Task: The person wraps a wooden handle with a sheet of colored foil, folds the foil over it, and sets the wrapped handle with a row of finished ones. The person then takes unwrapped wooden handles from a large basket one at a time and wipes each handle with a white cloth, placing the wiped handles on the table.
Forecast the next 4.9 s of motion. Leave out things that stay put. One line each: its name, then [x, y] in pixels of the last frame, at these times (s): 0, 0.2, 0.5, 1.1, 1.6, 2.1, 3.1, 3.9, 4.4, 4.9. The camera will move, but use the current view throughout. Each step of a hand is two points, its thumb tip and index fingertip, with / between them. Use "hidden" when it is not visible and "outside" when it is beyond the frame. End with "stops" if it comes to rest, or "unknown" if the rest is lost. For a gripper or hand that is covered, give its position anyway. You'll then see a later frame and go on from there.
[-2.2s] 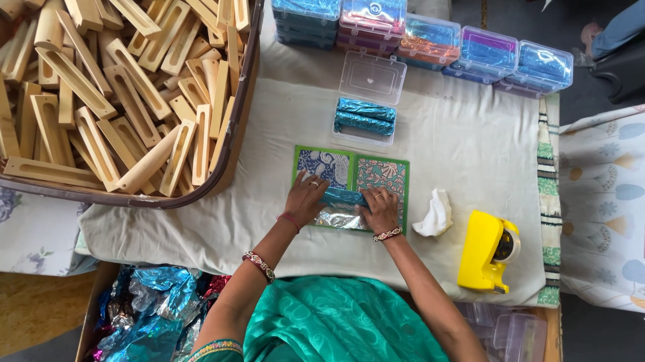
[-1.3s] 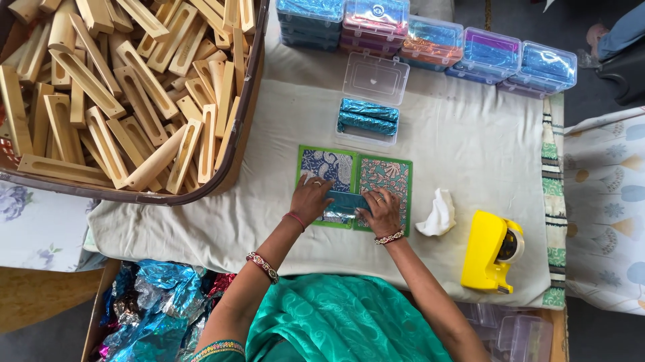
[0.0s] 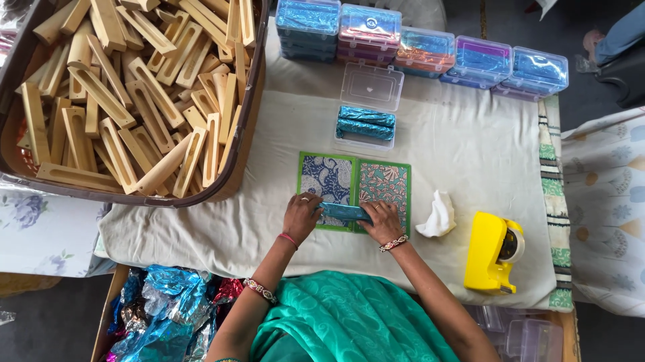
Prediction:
blue foil-wrapped handle: [343, 212] [342, 211] [338, 211] [347, 175] [351, 175] [367, 147] [360, 140] stops
left hand: [321, 211]/[322, 200] [322, 209]/[322, 201] [322, 210]/[322, 201] [321, 158]/[322, 149] [332, 165]/[339, 169] [342, 141]/[343, 142] [335, 135]/[335, 135] [346, 137]/[333, 128] [350, 136]/[336, 129] [356, 140]/[368, 124]
right hand: [359, 224]/[362, 204] [357, 227]/[359, 201] [357, 223]/[354, 204] [374, 191]/[371, 171] [377, 188]/[373, 166] [385, 159]/[385, 137] [375, 146]/[372, 129] [405, 144]/[408, 143] [393, 148]/[397, 145] [392, 147]/[395, 142]

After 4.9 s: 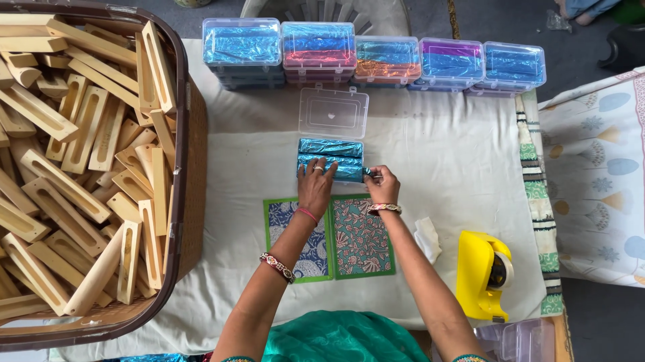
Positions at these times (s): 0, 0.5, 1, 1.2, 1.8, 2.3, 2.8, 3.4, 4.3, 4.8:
left hand: [324, 180]/[335, 160] [320, 181]/[333, 160] [327, 181]/[335, 160] [338, 188]/[336, 161] [316, 182]/[297, 159] [312, 192]/[299, 165] [294, 177]/[293, 163] [284, 172]/[293, 164] [299, 171]/[295, 168] [300, 174]/[300, 157]
right hand: [365, 175]/[369, 169] [363, 175]/[362, 170] [368, 175]/[365, 167] [360, 180]/[361, 171] [355, 182]/[363, 161] [349, 188]/[361, 164] [372, 121]/[380, 116] [375, 141]/[373, 141] [350, 171]/[361, 158] [349, 170]/[361, 159]

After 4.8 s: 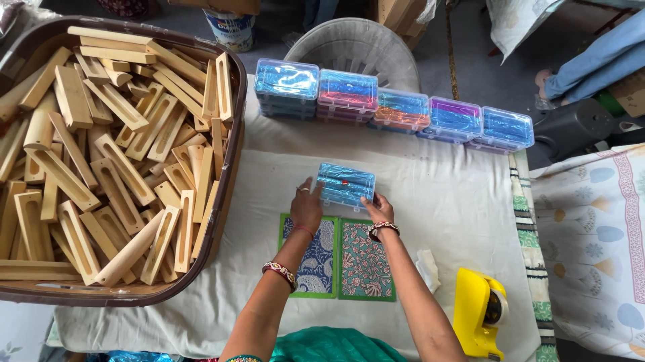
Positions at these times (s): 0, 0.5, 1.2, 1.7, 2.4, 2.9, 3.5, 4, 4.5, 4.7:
clear plastic box with hinged lid: [346, 186] [346, 184] [355, 187] [387, 180] [412, 111] [411, 105] stops
left hand: [317, 197]/[318, 182] [315, 207]/[327, 188] [325, 200]/[324, 194] [318, 237]/[309, 221] [317, 246]/[307, 228] stops
right hand: [360, 199]/[371, 192] [357, 202]/[366, 198] [376, 198]/[377, 197] [412, 196]/[412, 197] [437, 124]/[436, 126] [436, 116]/[436, 116] [433, 117]/[432, 118] [436, 117]/[435, 119] [424, 170]/[421, 175] [410, 236]/[414, 231]

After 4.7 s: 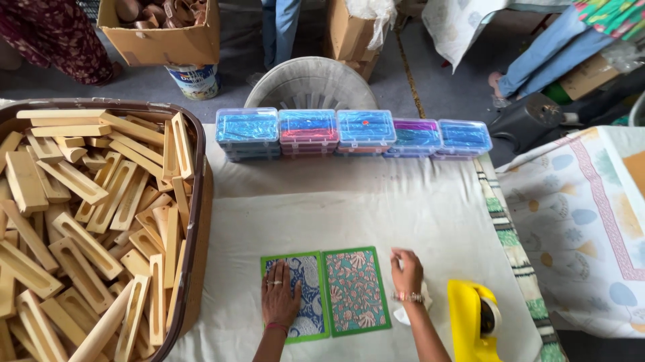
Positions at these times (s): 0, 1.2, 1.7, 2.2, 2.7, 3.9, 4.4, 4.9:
white wiping cloth: [413, 307] [415, 278] [413, 298] [402, 298] [402, 298] [403, 275] stops
slotted wooden handle: [30, 236] [30, 236] [30, 236] [30, 236] [30, 236] [44, 163] [52, 171] outside
slotted wooden handle: [71, 184] [71, 184] [71, 184] [71, 184] [71, 184] [71, 184] [68, 177] [5, 197]
left hand: [299, 281]/[285, 263] outside [146, 321]/[143, 303] [330, 319]/[346, 308] [295, 285]/[297, 271] [66, 174]/[55, 176] [90, 173]/[58, 182] [70, 215]/[49, 200]
right hand: [392, 253]/[395, 247] [403, 293]/[405, 273] [378, 283]/[389, 272] [319, 241]/[325, 232] [342, 236]/[354, 220] [397, 277]/[413, 272] stops

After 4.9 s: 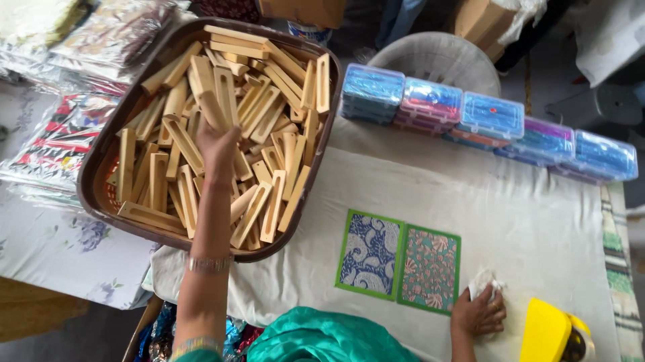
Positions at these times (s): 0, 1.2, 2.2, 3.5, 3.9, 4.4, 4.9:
white wiping cloth: [484, 284] [490, 289] [422, 243] [382, 229] [380, 232] [364, 270] [390, 256]
slotted wooden handle: [208, 95] [376, 241] [373, 239] [370, 243] [370, 242] [374, 238] [373, 236]
slotted wooden handle: [227, 97] [451, 273] stops
left hand: [239, 129]/[226, 114] [376, 267]/[370, 246] [364, 265]/[361, 258] [368, 267]/[364, 258] [366, 266]/[363, 257] [347, 252]/[356, 260] [360, 255]/[366, 252]
right hand: [466, 289]/[486, 288] [471, 298]/[480, 284] [417, 263]/[416, 249] [374, 234]/[376, 221] [377, 238]/[377, 225] [363, 284]/[357, 267] [391, 257]/[390, 244]

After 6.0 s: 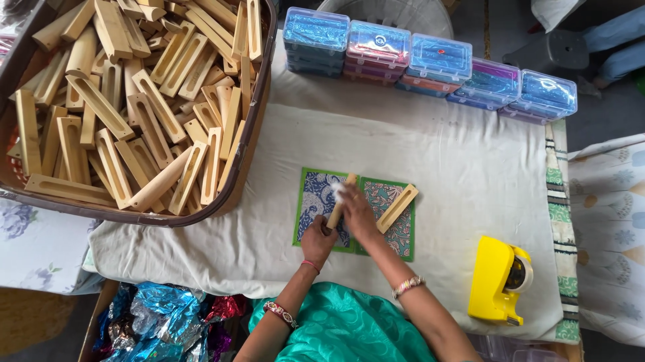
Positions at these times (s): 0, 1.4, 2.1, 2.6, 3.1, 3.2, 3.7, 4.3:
white wiping cloth: [340, 191] [334, 215] [352, 183] [320, 236] [325, 220] [324, 228] [320, 219] [318, 226]
left hand: [335, 230]/[328, 226] [333, 226]/[328, 210] [326, 217]/[327, 208] [312, 210]/[325, 207] [315, 212]/[325, 206] [316, 213]/[325, 207] [308, 212]/[322, 207] [307, 212]/[325, 207]
right hand: [344, 205]/[338, 191] [346, 232]/[343, 211] [354, 195]/[355, 178] [325, 249]/[316, 234] [333, 231]/[329, 218] [329, 242]/[325, 228] [330, 235]/[320, 216] [324, 245]/[315, 228]

